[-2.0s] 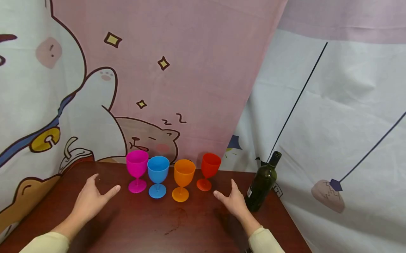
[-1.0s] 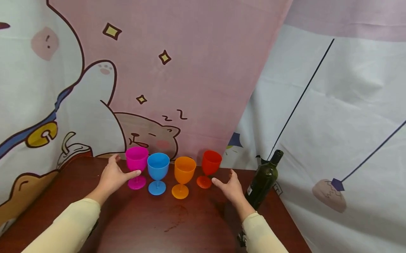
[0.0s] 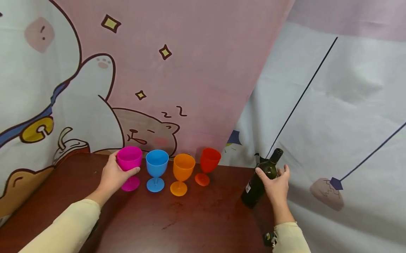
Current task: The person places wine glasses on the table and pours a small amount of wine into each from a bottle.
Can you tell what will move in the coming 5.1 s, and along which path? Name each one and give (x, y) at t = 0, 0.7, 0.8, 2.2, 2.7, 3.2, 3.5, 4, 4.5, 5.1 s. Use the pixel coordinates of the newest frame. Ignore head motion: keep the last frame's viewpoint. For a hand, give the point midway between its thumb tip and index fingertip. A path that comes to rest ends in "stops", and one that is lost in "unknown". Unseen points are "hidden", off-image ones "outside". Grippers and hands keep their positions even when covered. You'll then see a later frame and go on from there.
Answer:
pink plastic goblet: (130, 164) (142, 191) (147, 193) (176, 193) stops
dark green wine bottle: (262, 178) (262, 177) (262, 177) (247, 177) (228, 175) (225, 178) (226, 177) (226, 173) (229, 170) (230, 171)
left hand: (133, 161) (146, 185) (152, 188) (183, 187) stops
right hand: (279, 166) (269, 170) (269, 169) (250, 171) (229, 173) (222, 175) (218, 176) (216, 173) (220, 168) unknown

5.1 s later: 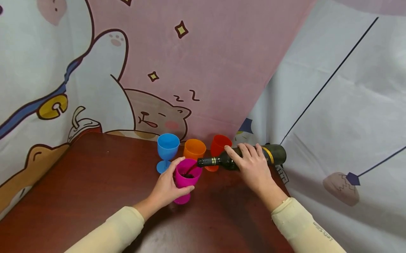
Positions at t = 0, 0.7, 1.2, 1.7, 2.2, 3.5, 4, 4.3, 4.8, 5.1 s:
pink plastic goblet: (187, 180) (187, 180) (188, 180) (189, 180) (188, 179) (157, 170) (162, 156) (166, 151) (167, 148) (161, 147)
blue plastic goblet: (167, 150) (167, 150) (167, 150) (167, 150) (167, 150) (167, 150) (167, 150) (178, 139) stops
dark green wine bottle: (241, 160) (242, 161) (226, 168) (253, 167) (260, 170) stops
left hand: (193, 173) (194, 173) (194, 173) (194, 173) (194, 173) (160, 164) (163, 151) (168, 145) (168, 143) (162, 142)

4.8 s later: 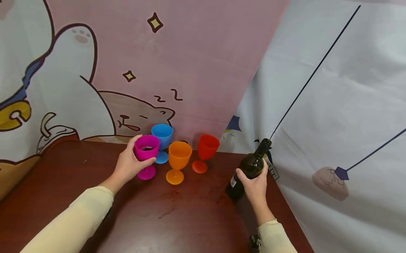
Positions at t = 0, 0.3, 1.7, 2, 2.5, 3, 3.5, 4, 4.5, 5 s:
pink plastic goblet: (147, 154) (140, 154) (134, 143) (128, 142) stops
blue plastic goblet: (162, 141) (162, 141) (162, 141) (162, 141) (164, 136) (155, 174) (166, 183) stops
dark green wine bottle: (249, 169) (248, 169) (249, 169) (249, 170) (248, 169) (247, 169) (222, 175) (226, 167) stops
left hand: (150, 148) (143, 147) (140, 133) (166, 129) (168, 130) (161, 165) (175, 175) stops
right hand: (253, 163) (254, 163) (254, 164) (253, 164) (253, 163) (250, 162) (221, 173) (215, 167) stops

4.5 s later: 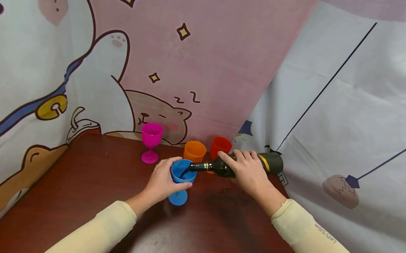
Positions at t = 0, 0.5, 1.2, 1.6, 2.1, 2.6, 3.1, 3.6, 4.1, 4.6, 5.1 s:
blue plastic goblet: (182, 179) (183, 178) (183, 180) (183, 180) (182, 179) (175, 176) (172, 167) (173, 159) (173, 158) (169, 156) (169, 156)
dark green wine bottle: (239, 165) (239, 165) (225, 177) (253, 178) (261, 180) stops
left hand: (191, 172) (191, 172) (191, 173) (191, 173) (190, 173) (182, 169) (178, 161) (178, 153) (177, 152) (186, 152) (197, 169)
right hand: (228, 166) (228, 166) (224, 173) (258, 170) (267, 173) stops

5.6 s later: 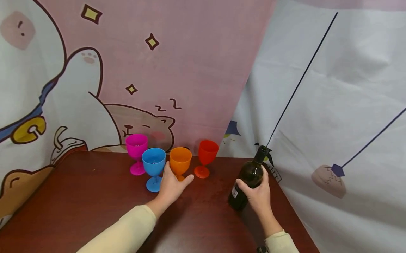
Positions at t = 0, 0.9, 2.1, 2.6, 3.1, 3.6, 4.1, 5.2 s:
orange plastic goblet: (180, 164) (177, 190) (176, 191) (176, 191) (176, 192) (177, 191) (180, 181) (184, 165)
dark green wine bottle: (249, 179) (230, 182) (233, 169) (234, 168) (233, 169) (221, 178) (239, 176) (241, 182)
left hand: (184, 168) (186, 182) (186, 184) (186, 184) (186, 184) (186, 183) (189, 173) (195, 151)
right hand: (253, 172) (229, 179) (224, 172) (224, 171) (223, 172) (219, 177) (241, 168) (243, 175)

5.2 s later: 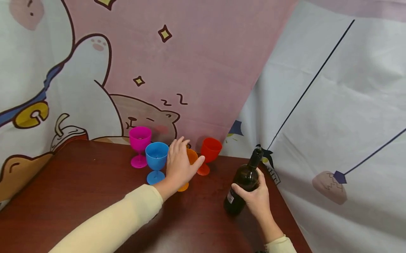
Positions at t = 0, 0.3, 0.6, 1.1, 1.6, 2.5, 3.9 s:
red plastic goblet: (209, 153) (209, 153) (209, 153) (209, 153) (209, 153) (209, 153) (221, 182)
left hand: (200, 149) (197, 134) (198, 138) (197, 142) (206, 156) (206, 146) (228, 179)

